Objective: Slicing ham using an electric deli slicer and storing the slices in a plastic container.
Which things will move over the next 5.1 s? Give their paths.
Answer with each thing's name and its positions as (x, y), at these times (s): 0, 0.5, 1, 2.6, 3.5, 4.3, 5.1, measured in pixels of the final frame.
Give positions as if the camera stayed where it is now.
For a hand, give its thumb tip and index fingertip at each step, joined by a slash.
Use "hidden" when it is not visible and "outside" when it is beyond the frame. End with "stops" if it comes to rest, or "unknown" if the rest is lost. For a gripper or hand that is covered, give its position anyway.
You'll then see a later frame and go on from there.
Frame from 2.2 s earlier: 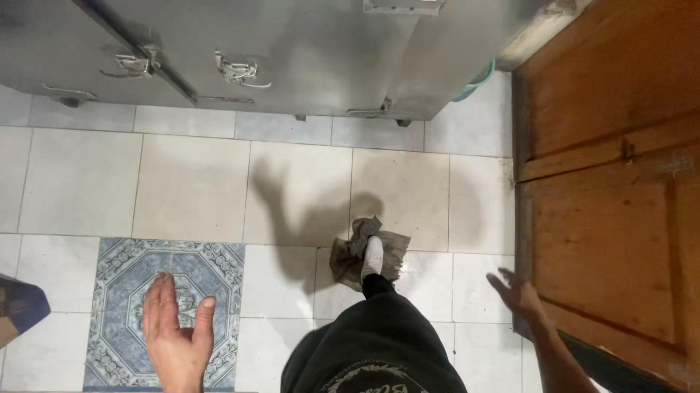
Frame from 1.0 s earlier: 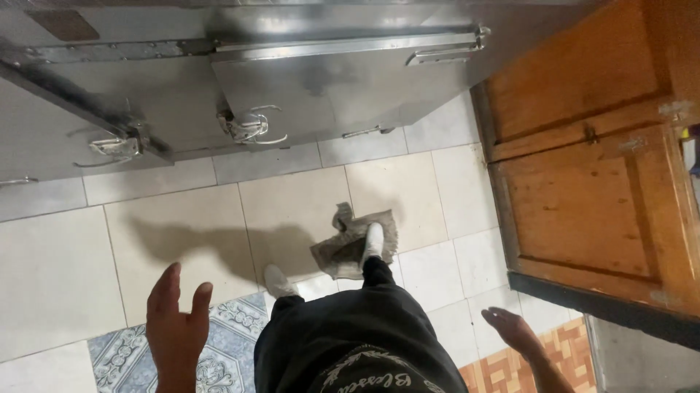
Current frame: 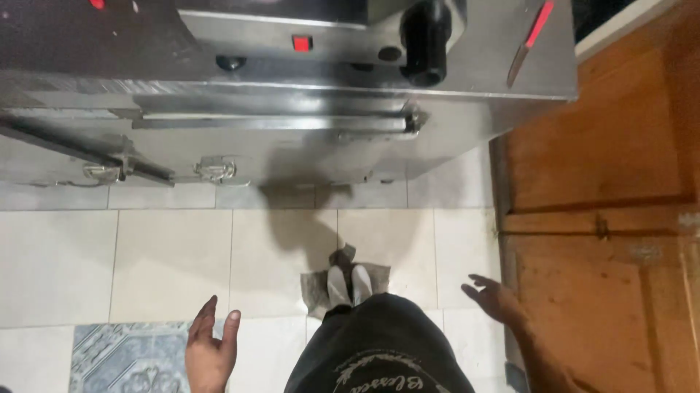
right hand: (467, 287)/(474, 274) (460, 215)/(461, 199) outside outside outside outside outside

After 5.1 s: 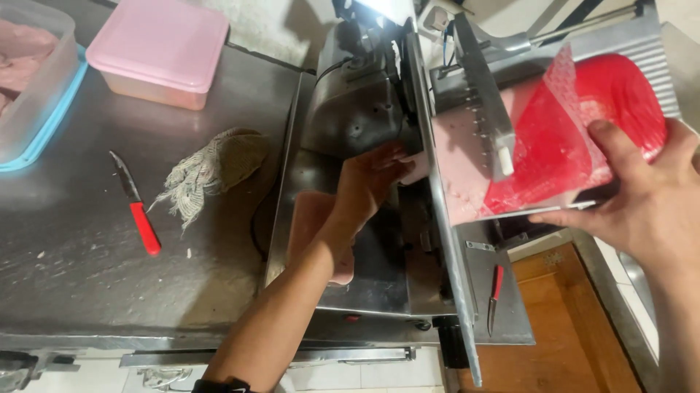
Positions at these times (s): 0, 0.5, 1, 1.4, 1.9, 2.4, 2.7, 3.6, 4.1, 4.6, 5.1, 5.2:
ham block in red wrapper: (552, 136) (542, 98) (532, 89) (524, 98) (534, 105) (520, 98) (547, 88) (538, 139) (568, 206) (569, 199) (550, 148) (546, 142)
ribbed metal slicer carriage: (585, 98) (577, 84) (549, 112) (539, 123) (548, 130) (535, 124) (561, 117) (610, 119) (652, 171) (631, 150) (599, 102) (596, 98)
ham slice: (413, 168) (387, 166) (365, 175) (360, 229) (347, 245) (334, 229) (328, 238) stops
left hand: (394, 161)/(402, 147) (375, 162)/(379, 153) (378, 169)/(368, 161) (343, 202)/(358, 196) (371, 220)/(373, 212) (351, 191)/(350, 177) (332, 226)/(332, 188) (395, 319)/(385, 301) (402, 314)/(384, 299) (379, 223)/(373, 216) (408, 174)/(400, 151) (405, 171)/(405, 151)
right hand: (545, 218)/(609, 124) (531, 181)/(591, 88) (529, 159)/(588, 78) (532, 153)/(583, 71) (536, 155)/(569, 72) (529, 149)/(531, 106) (542, 152)/(604, 54) (539, 216)/(659, 114) (579, 295)/outside (593, 282)/(699, 185) (569, 221)/(654, 132) (568, 218)/(649, 125)

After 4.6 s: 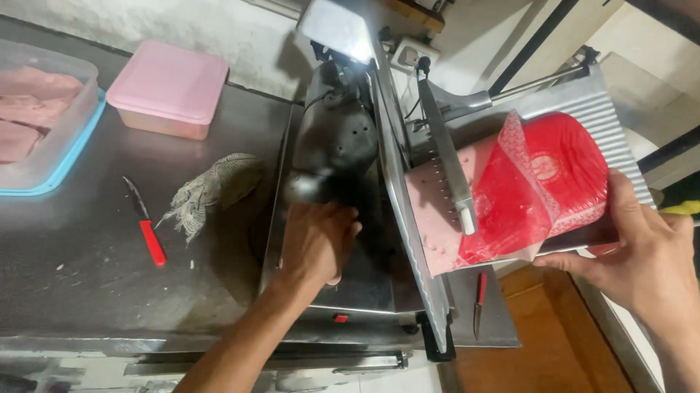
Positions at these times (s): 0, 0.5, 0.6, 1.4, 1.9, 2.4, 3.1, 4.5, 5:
ham block in red wrapper: (512, 191) (494, 151) (492, 147) (485, 108) (477, 111) (486, 119) (488, 120) (505, 192) (512, 205)
ribbed metal slicer carriage: (552, 147) (526, 112) (525, 109) (522, 102) (502, 124) (505, 134) (503, 140) (566, 160) (561, 162)
ham slice: hidden (379, 169) (380, 172) (350, 184) (341, 245) (339, 266) (329, 245) (318, 246) (318, 246)
left hand: (357, 225)/(352, 218) (383, 183)/(375, 164) (380, 180)/(379, 164) (350, 179)/(358, 174) (325, 215)/(329, 209) (355, 251)/(353, 245) (344, 204)/(340, 197) (393, 320)/(382, 309) (361, 258)/(362, 249)
right hand: (539, 260)/(605, 171) (516, 211)/(570, 132) (517, 209)/(567, 128) (498, 170)/(555, 88) (497, 163)/(561, 81) (503, 156)/(544, 98) (507, 162)/(503, 137) (522, 259)/(611, 177) (536, 276)/(599, 176)

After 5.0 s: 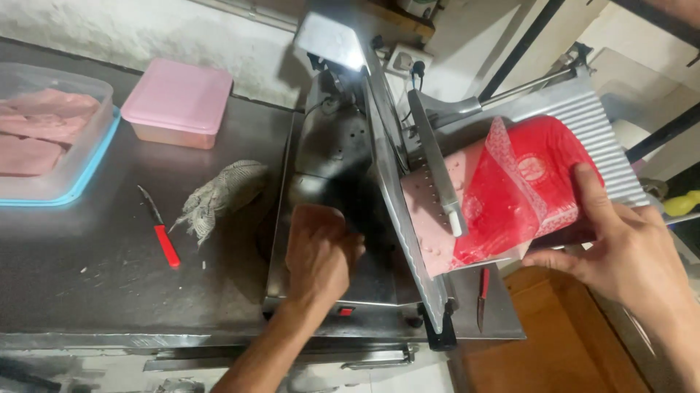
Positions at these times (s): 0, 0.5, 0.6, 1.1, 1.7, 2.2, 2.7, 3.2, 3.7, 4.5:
ham block in red wrapper: (503, 194) (489, 161) (487, 153) (478, 128) (468, 108) (473, 117) (478, 121) (479, 116) (472, 114) (505, 188)
ribbed metal slicer carriage: (547, 151) (521, 119) (519, 112) (509, 102) (501, 101) (496, 128) (496, 136) (498, 133) (517, 109) (566, 160)
ham slice: hidden hidden (389, 173) (378, 184) (359, 193) (343, 241) (338, 247) (334, 244) (330, 249) (330, 249)
left hand: (361, 251)/(362, 242) (382, 192)/(376, 176) (386, 188)/(382, 172) (377, 182)/(382, 176) (351, 182)/(354, 177) (337, 219)/(336, 213) (361, 228)/(358, 220) (354, 223)/(346, 200) (394, 306)/(395, 284) (398, 323)/(381, 306)
right hand: (528, 261)/(583, 162) (519, 216)/(560, 128) (514, 210)/(554, 120) (501, 188)/(545, 96) (486, 161)/(530, 73) (491, 165)/(536, 80) (495, 155)/(517, 99) (498, 154)/(507, 95) (477, 176)/(528, 93) (503, 259)/(579, 176)

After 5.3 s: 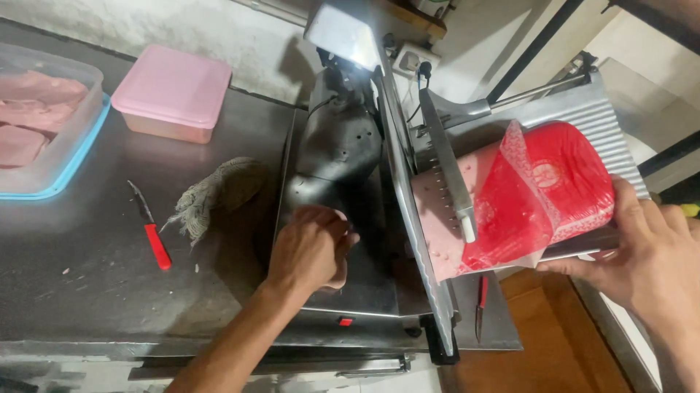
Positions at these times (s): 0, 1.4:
ham block in red wrapper: (514, 199) (481, 117)
ribbed metal slicer carriage: (552, 153) (516, 99)
left hand: (355, 236)/(348, 234) (356, 182)/(360, 177)
right hand: (548, 265)/(621, 180) (502, 176)/(558, 108)

